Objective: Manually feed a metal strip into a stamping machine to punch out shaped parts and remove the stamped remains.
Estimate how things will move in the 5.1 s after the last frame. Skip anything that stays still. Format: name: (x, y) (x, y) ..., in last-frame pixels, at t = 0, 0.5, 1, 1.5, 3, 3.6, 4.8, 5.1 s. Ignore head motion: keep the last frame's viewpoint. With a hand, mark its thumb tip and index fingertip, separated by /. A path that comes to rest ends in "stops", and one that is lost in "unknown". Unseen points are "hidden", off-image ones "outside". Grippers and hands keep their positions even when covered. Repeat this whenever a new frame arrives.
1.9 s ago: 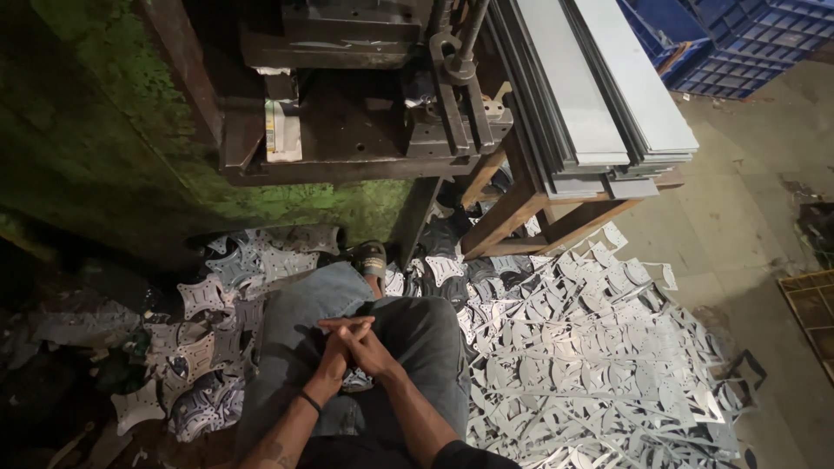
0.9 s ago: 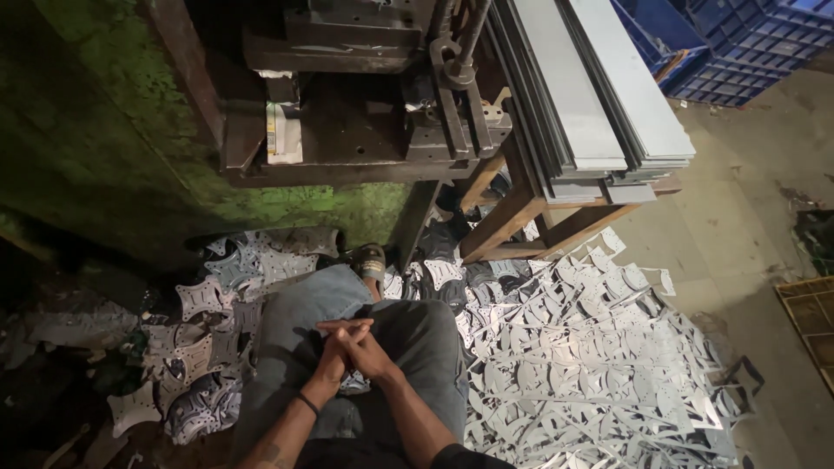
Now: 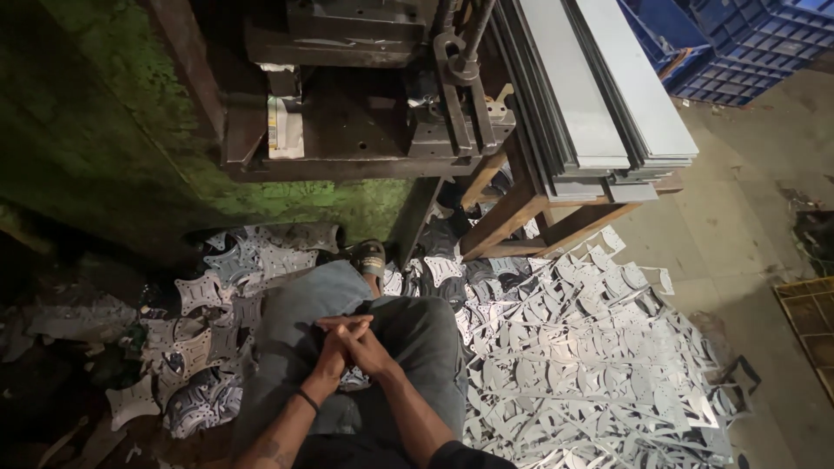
punched metal strip: hidden hidden hidden outside outside outside (359, 13) (358, 15)
left hand: (362, 326)/(371, 320) (364, 324)/(370, 315) (364, 323)/(369, 316) (362, 323)/(367, 315) (370, 114)/(367, 122) (373, 92)/(370, 113) (352, 33)/(366, 64) (352, 36)/(363, 73)
right hand: (337, 325)/(321, 322) (338, 324)/(321, 322) (344, 319)/(323, 316) (349, 320)/(343, 301) (371, 299)/(356, 303) (368, 297)/(354, 303) (361, 297)/(348, 303) (361, 295)/(349, 302)

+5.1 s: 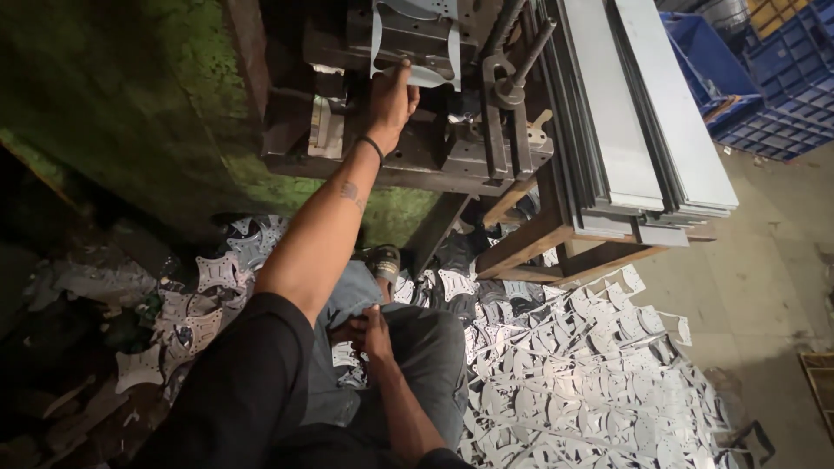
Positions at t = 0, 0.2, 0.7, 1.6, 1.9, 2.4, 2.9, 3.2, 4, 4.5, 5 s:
punched metal strip: (416, 40) (416, 41) (421, 61) (424, 81) (423, 81) (425, 81) (422, 86) (435, 76) (412, 144) (416, 148) (418, 149)
left hand: (408, 60)/(413, 96) (407, 61)/(415, 93) (413, 55)/(416, 95) (412, 145)/(421, 173) (412, 145)/(422, 172) (413, 145)/(424, 175) (410, 142)/(423, 169) (427, 104)/(450, 133) (401, 232)/(421, 260) (403, 237)/(423, 267) (403, 238)/(423, 269)
right hand: (376, 306)/(363, 310) (375, 306)/(362, 310) (375, 305)/(362, 308) (376, 305)/(362, 309) (377, 305)/(363, 309) (377, 305)/(364, 309) (377, 305)/(363, 309) (379, 305)/(364, 309) (354, 317)/(352, 309) stops

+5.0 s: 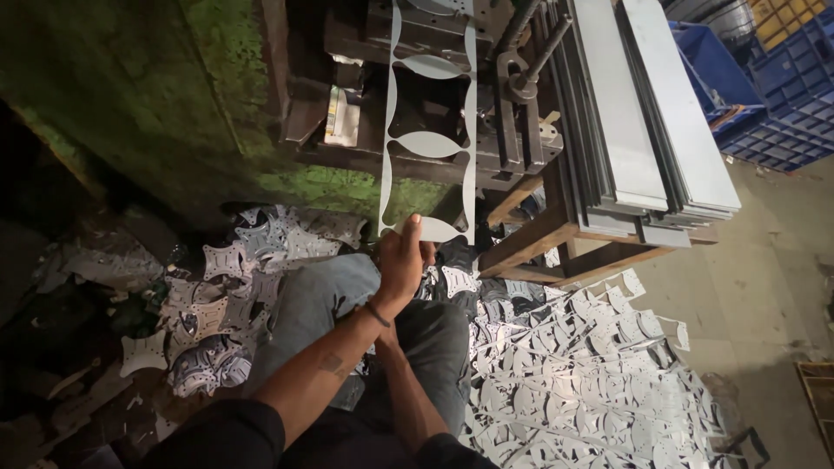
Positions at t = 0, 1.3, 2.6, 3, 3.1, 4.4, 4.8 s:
punched metal strip: (430, 133) (421, 186) (425, 194) (422, 192) (422, 193) (447, 158) (454, 218)
left hand: (413, 217)/(430, 248) (397, 296)/(412, 314) (408, 317)/(423, 342) (405, 315)/(423, 335) (405, 317)/(423, 331) (436, 310)/(450, 333) (395, 328)/(408, 351)
right hand: (361, 305)/(364, 302) (397, 301)/(368, 283) (398, 316)/(366, 298) (411, 332)/(365, 297) (400, 322)/(365, 297) (479, 213)/(470, 204) (495, 326)/(491, 311)

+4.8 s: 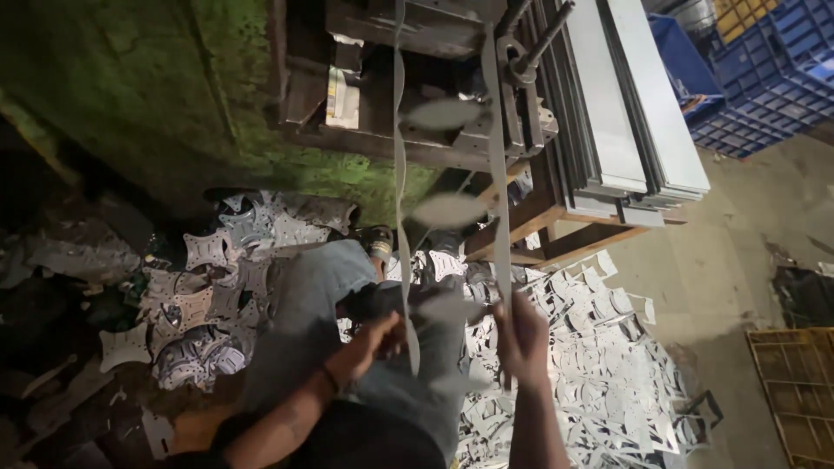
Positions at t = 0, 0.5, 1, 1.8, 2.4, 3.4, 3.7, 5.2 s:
punched metal strip: (450, 202) (456, 216) (717, 357) (547, 454) hidden hidden hidden hidden
left hand: (390, 313)/(402, 334) (404, 295)/(423, 254) (421, 317)/(432, 297) (392, 365)/(390, 348) (357, 291)/(359, 279) (376, 296)/(382, 291) stops
right hand: (497, 307)/(491, 293) (513, 422)/(510, 406) outside/(672, 435) (452, 392)/(445, 407) (390, 284)/(379, 280) (362, 292)/(343, 292) (358, 294)/(349, 281) (387, 282)/(347, 272)

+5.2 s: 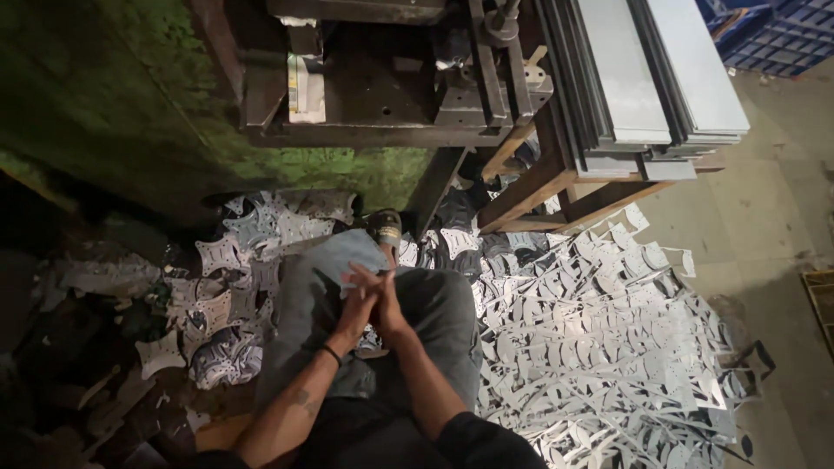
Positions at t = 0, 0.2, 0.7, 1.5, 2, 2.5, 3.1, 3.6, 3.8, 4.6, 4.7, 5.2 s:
right hand: (389, 273)/(349, 265) (398, 270)/(351, 267) (376, 276)/(348, 275) (374, 277)/(348, 275) stops

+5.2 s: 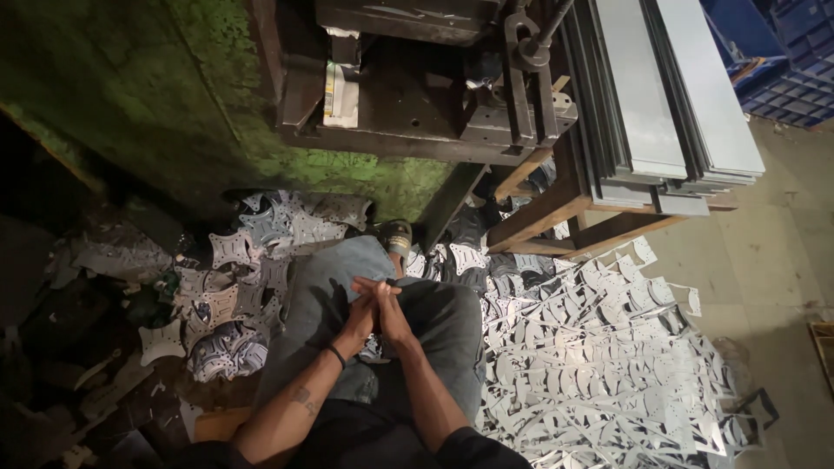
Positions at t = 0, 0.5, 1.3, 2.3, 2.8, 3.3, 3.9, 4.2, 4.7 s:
punched metal strip: hidden hidden hidden hidden hidden hidden hidden outside (439, 24)
left hand: (379, 289)/(394, 291) (379, 289)/(395, 291) (395, 243)/(397, 238) (447, 95)/(428, 110) (430, 77)/(423, 101) (435, 80)/(423, 105) (434, 74)/(427, 101) (432, 65)/(432, 94) (447, 18)/(460, 64)
right hand: (384, 282)/(357, 277) (384, 282)/(356, 278) (425, 275)/(400, 259) (404, 275)/(376, 274) stops

